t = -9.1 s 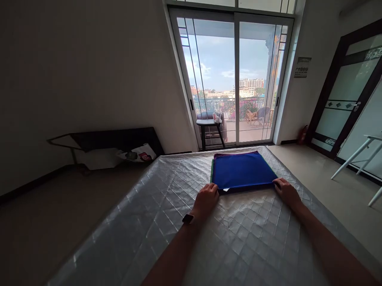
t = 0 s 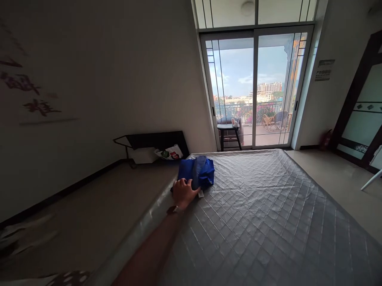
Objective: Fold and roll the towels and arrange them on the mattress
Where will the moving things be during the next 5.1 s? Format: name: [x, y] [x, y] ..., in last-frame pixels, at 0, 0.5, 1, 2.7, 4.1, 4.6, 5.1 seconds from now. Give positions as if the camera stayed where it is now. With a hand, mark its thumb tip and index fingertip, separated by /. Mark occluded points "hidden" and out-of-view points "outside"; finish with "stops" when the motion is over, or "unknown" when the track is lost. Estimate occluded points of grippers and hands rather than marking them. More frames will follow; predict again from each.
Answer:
gray-blue towel: [198, 171] [186, 181] outside hidden [232, 261] [231, 260] [236, 244]
left hand: [199, 185]/[191, 180] [175, 188]/[175, 187] outside unknown

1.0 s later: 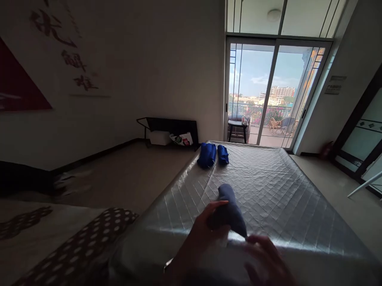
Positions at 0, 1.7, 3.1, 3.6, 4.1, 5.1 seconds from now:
gray-blue towel: [230, 210] hidden [243, 197] [241, 200] [240, 201] [238, 206]

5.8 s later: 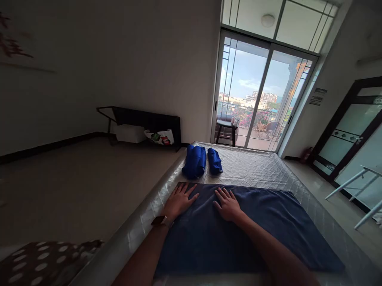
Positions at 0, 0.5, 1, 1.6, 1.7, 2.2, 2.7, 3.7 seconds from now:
gray-blue towel: [245, 226] [234, 228] [234, 227] [236, 224] [236, 224] [235, 224] [236, 221] [235, 225]
left hand: [198, 194]/[195, 184] [197, 194]/[193, 183] [201, 193]/[195, 182] [207, 195]/[201, 185] [204, 193]/[198, 184] [200, 193]/[194, 183] [199, 193]/[193, 183] [206, 201]/[200, 187]
right hand: [212, 201]/[213, 190] [275, 199]/[273, 191] [272, 197]/[272, 190] [265, 193]/[266, 186] [250, 195]/[247, 187] [272, 196]/[269, 190] [284, 198]/[283, 190] [276, 224]/[276, 211]

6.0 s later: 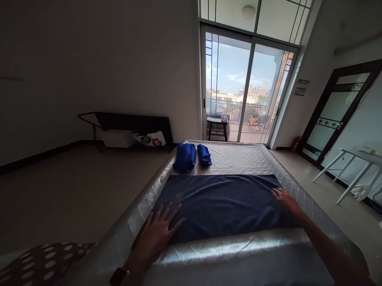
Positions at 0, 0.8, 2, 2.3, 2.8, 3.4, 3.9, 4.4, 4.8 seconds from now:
gray-blue towel: [221, 205] [221, 209] [222, 204] [210, 205] [192, 212] [192, 211] [202, 203] [222, 192] [244, 234]
left hand: [171, 228]/[183, 218] [197, 209]/[198, 201] [287, 209]/[290, 196] [238, 208]/[241, 205] [146, 232]/[146, 226] [138, 239]/[143, 238] [153, 223]/[154, 221] [135, 154]/[135, 149] [171, 161]/[170, 161]
right hand: [272, 191]/[270, 188] [264, 179]/[263, 174] unknown

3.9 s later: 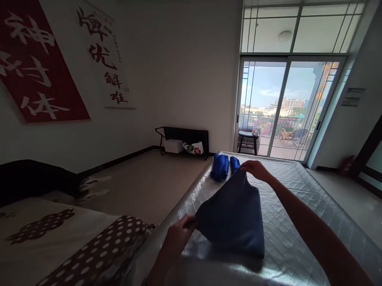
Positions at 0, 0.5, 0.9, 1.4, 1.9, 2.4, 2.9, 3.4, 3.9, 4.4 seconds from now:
gray-blue towel: [235, 214] [261, 207] [285, 255] [320, 264] [271, 233] [260, 232] [267, 231] outside [281, 238] [265, 196]
left hand: [197, 221]/[197, 220] [206, 165]/[203, 161] [226, 173]/[223, 172] [232, 202]/[228, 191] [224, 204]/[223, 203] [215, 217]/[214, 216] [216, 223]/[214, 210] [219, 202]/[214, 194] [235, 167]/[232, 169] [231, 196]/[228, 198]
right hand: [240, 167]/[239, 168] [320, 159]/[313, 151] [360, 187]/[349, 178] outside [270, 170]/[264, 169] outside [339, 285]/[323, 269] outside [337, 188]/[334, 190] [306, 215]/[304, 217]

